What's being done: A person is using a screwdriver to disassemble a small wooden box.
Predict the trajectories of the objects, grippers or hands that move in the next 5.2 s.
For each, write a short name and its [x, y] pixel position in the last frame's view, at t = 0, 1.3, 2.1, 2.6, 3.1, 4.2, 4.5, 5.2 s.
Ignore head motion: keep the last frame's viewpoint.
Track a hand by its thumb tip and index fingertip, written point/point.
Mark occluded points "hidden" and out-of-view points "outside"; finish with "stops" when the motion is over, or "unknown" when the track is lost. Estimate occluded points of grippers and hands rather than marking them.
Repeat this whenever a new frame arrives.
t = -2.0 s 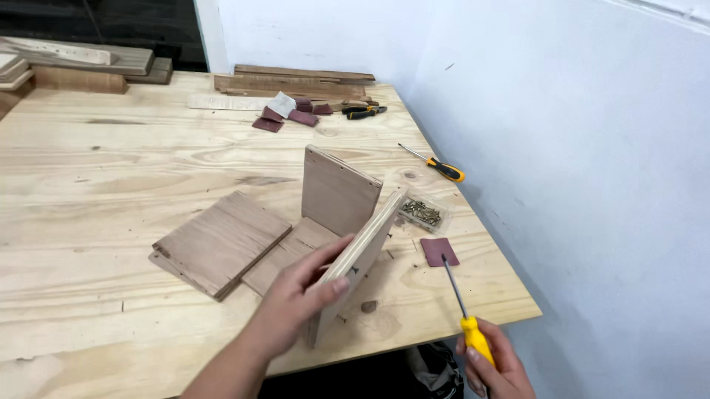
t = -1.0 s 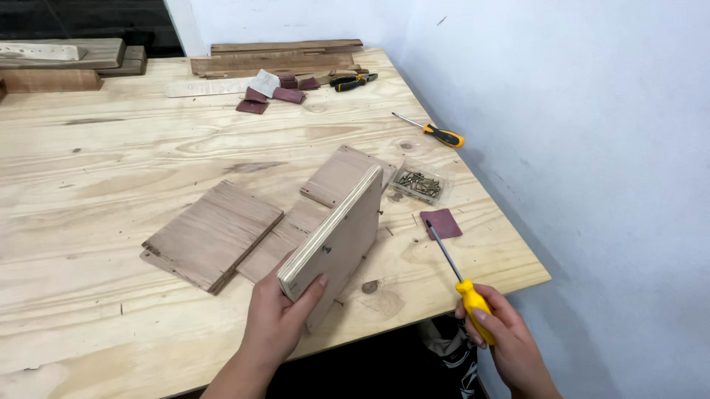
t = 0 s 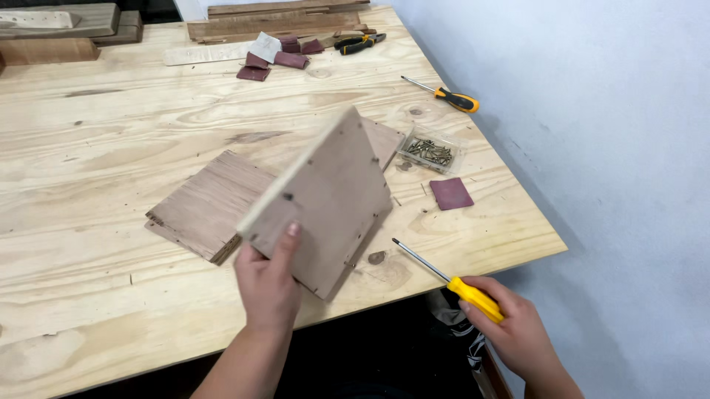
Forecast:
yellow-handled screwdriver: [455, 285] [441, 214] [471, 277] [446, 297] [448, 307] [456, 315] [452, 318] [443, 318]
partly disassembled plywood box: [324, 205] [291, 191] [350, 246] [355, 243] [355, 241] [366, 241] [373, 248] [363, 240]
left hand: [293, 227]/[288, 215] [191, 204]/[208, 183] [313, 266]/[314, 244] [333, 279]/[336, 250] [330, 274]/[327, 243] [344, 287]/[343, 258] [352, 296]/[347, 263] [341, 296]/[338, 275]
right hand: [464, 305]/[458, 286] [391, 206]/[418, 208] [478, 300]/[479, 286] [463, 313]/[454, 300] [467, 320]/[452, 315] [462, 336]/[466, 312] [470, 320]/[441, 325] [439, 334]/[440, 309]

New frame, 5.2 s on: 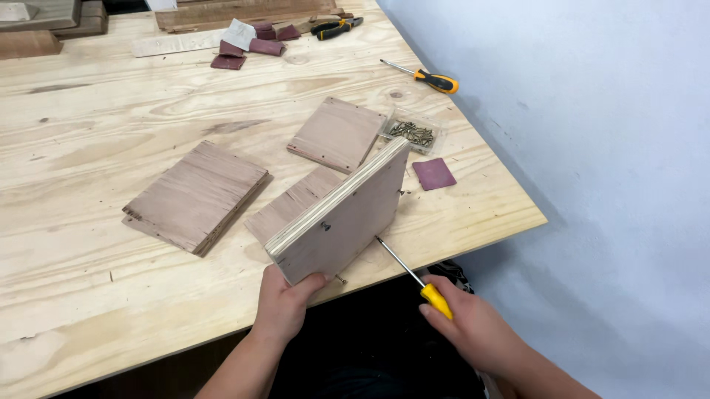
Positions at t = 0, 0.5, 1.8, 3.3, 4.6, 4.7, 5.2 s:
yellow-handled screwdriver: [428, 292] [431, 290] [441, 281] [461, 278] [450, 275] [450, 278] [456, 265]
left hand: [327, 275]/[323, 255] [328, 277]/[325, 258] [328, 248]/[324, 208] [343, 251]/[332, 210] [343, 246]/[330, 202] stops
right hand: [425, 306]/[425, 284] [429, 283]/[423, 311] [458, 307]/[454, 274] [470, 296]/[477, 266] [464, 274]/[433, 296] [463, 272]/[435, 301] [456, 279]/[463, 255]

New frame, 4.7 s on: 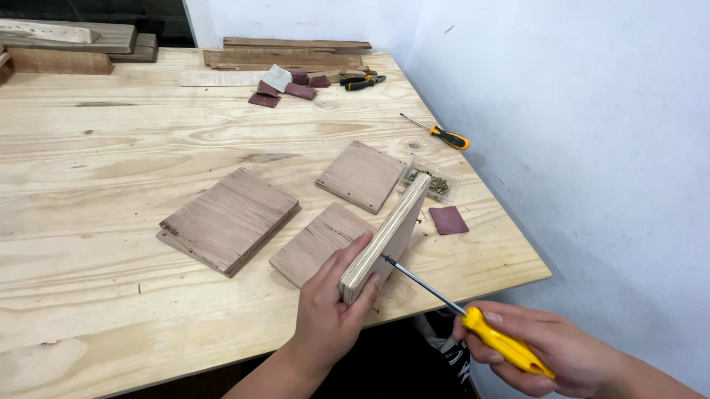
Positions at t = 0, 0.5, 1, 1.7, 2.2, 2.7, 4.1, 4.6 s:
yellow-handled screwdriver: [470, 318] [476, 306] [470, 308] [472, 313] [467, 305] [480, 298] [469, 298] [473, 290]
left hand: [377, 276]/[368, 235] [378, 276]/[370, 236] [375, 283]/[366, 232] [368, 285]/[362, 244] [366, 282]/[355, 249] [372, 282]/[359, 260] [371, 264]/[348, 256] [389, 261]/[389, 228]
right hand: [484, 313]/[455, 340] [474, 320]/[482, 298] [483, 315]/[449, 295] [489, 336]/[490, 317] [501, 317]/[463, 309] [493, 322]/[494, 290] [470, 331]/[466, 276] [483, 314]/[475, 287]

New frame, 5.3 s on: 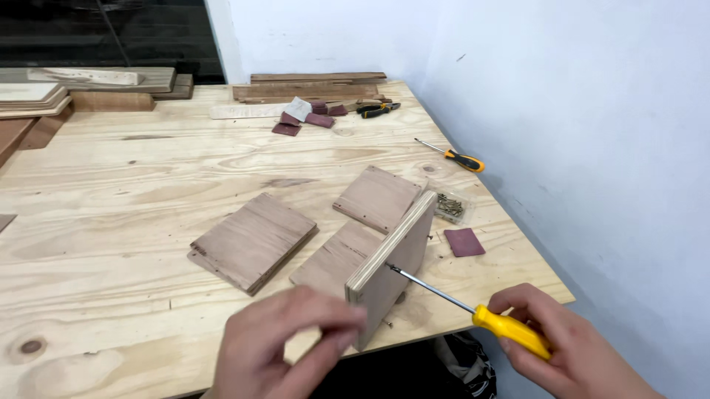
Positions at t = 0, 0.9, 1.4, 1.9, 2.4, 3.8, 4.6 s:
yellow-handled screwdriver: [480, 316] [483, 318] [486, 328] [491, 327] [488, 319] [487, 304] [466, 385]
left hand: [352, 331]/[361, 315] [374, 299]/[349, 262] [378, 296]/[366, 281] [384, 299]/[371, 282] [380, 298]/[361, 289] [380, 293]/[362, 285] [418, 369]/[404, 382]
right hand: [507, 344]/[493, 315] [517, 329]/[477, 337] [519, 337]/[485, 343] [520, 336]/[488, 340] [492, 332]/[502, 307] [485, 318]/[490, 302] outside/[465, 365]

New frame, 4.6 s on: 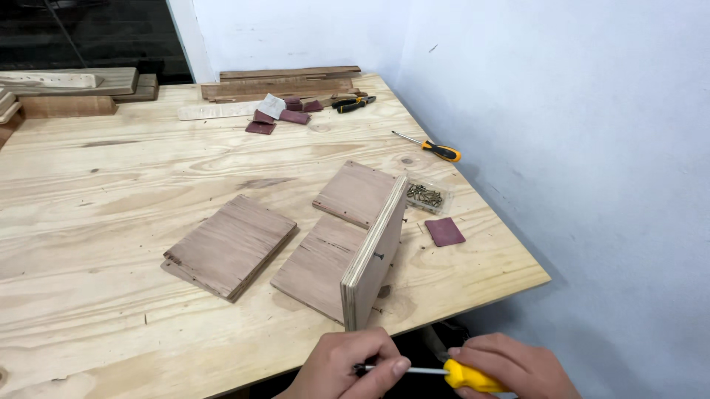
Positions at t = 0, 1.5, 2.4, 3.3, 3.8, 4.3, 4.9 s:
yellow-handled screwdriver: [453, 372] [475, 301] [478, 302] [475, 293] [474, 290] [468, 297] [468, 298]
left hand: [405, 361]/[392, 375] [370, 284]/[360, 256] [372, 285]/[367, 260] [370, 287]/[364, 261] stops
right hand: [454, 386]/[452, 352] [500, 295]/[477, 334] [492, 309]/[481, 330] [480, 299]/[478, 280] [481, 306]/[472, 282] [474, 309]/[461, 307] [470, 314]/[466, 286]

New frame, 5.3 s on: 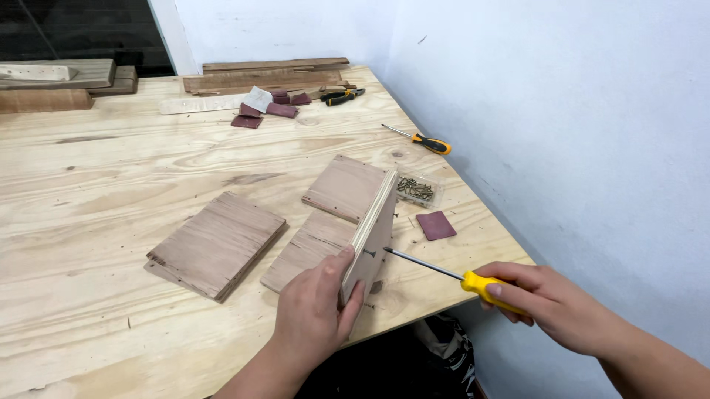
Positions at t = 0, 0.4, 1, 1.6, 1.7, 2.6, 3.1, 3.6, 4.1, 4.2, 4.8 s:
right hand: [489, 286]/[466, 293] [485, 294]/[462, 294] [480, 293]/[463, 308] [468, 307]/[477, 290] [477, 306]/[464, 287] [463, 294]/[464, 306] [464, 290]/[456, 303] [459, 292]/[464, 273] [474, 293]/[467, 316] [472, 290]/[459, 314] [468, 287]/[462, 318]

